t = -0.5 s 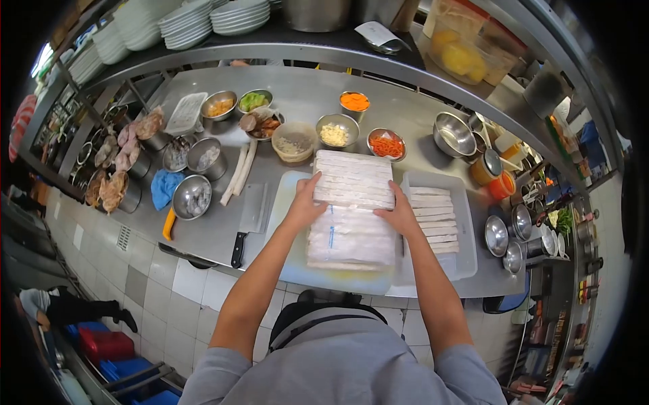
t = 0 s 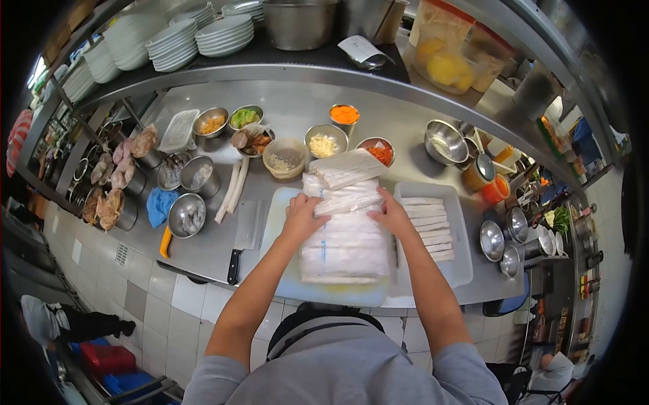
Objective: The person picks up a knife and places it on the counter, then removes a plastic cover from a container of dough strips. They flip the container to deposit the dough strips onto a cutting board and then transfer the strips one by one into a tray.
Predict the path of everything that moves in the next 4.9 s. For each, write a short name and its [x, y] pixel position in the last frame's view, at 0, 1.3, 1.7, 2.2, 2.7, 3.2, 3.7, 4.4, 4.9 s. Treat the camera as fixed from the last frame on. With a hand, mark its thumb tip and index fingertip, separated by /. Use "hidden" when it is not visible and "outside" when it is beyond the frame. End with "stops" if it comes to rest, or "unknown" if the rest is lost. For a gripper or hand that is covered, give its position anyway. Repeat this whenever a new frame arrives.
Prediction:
slab of white dough strips: [348, 168] [349, 159] [350, 152] [352, 203] [346, 246] [340, 245] stops
loose red-orange vegetable shreds: hidden hidden hidden [354, 143] [354, 143] [350, 149] [350, 157] [374, 156] [363, 156]
left hand: [326, 217]/[321, 199] [333, 156]/[321, 156] [339, 141]/[331, 138] [321, 245]/[334, 235] [337, 305]/[345, 271] [351, 282]/[341, 253] stops
right hand: [370, 214]/[379, 189] [370, 162]/[378, 166] [376, 151]/[369, 160] [387, 183]/[380, 172] [385, 178]/[380, 169] [347, 152]/[357, 145] [346, 155]/[348, 155] [371, 158]/[370, 154] [362, 159]/[364, 157]

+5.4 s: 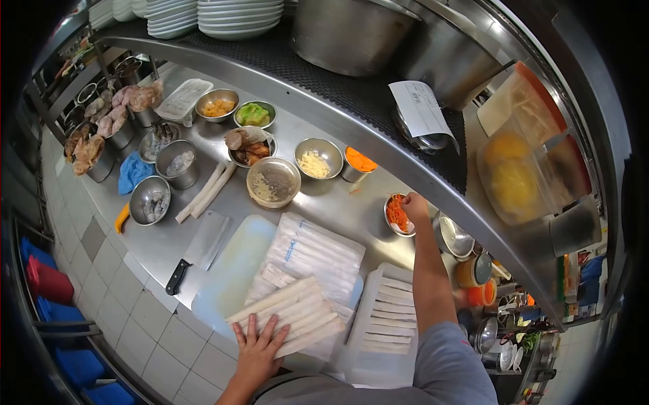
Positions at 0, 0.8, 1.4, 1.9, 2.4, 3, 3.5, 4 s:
slab of white dough strips: [288, 316] [288, 316] [288, 316] [289, 319] [268, 321] [294, 309] [302, 309] [300, 304]
small bunch of dough strips: [277, 275] [277, 275] [277, 275] [277, 275] [330, 315] [326, 360] [338, 368] [311, 348]
steel bowl of red-orange vegetable shreds: [401, 215] [401, 215] [378, 210] [359, 205] stops
left hand: [281, 357]/[288, 326] [280, 357]/[288, 326] [281, 357]/[288, 326] [275, 357]/[293, 337] [234, 334]/[262, 332] [276, 330]/[296, 316] [279, 328]/[291, 303] [272, 328]/[281, 314]
right hand: [406, 197]/[407, 192] [359, 201]/[364, 202] [392, 221]/[396, 208] [340, 297]/[341, 272] [324, 331]/[327, 307] [292, 384]/[312, 377] [307, 380]/[326, 377] [290, 372]/[295, 366]

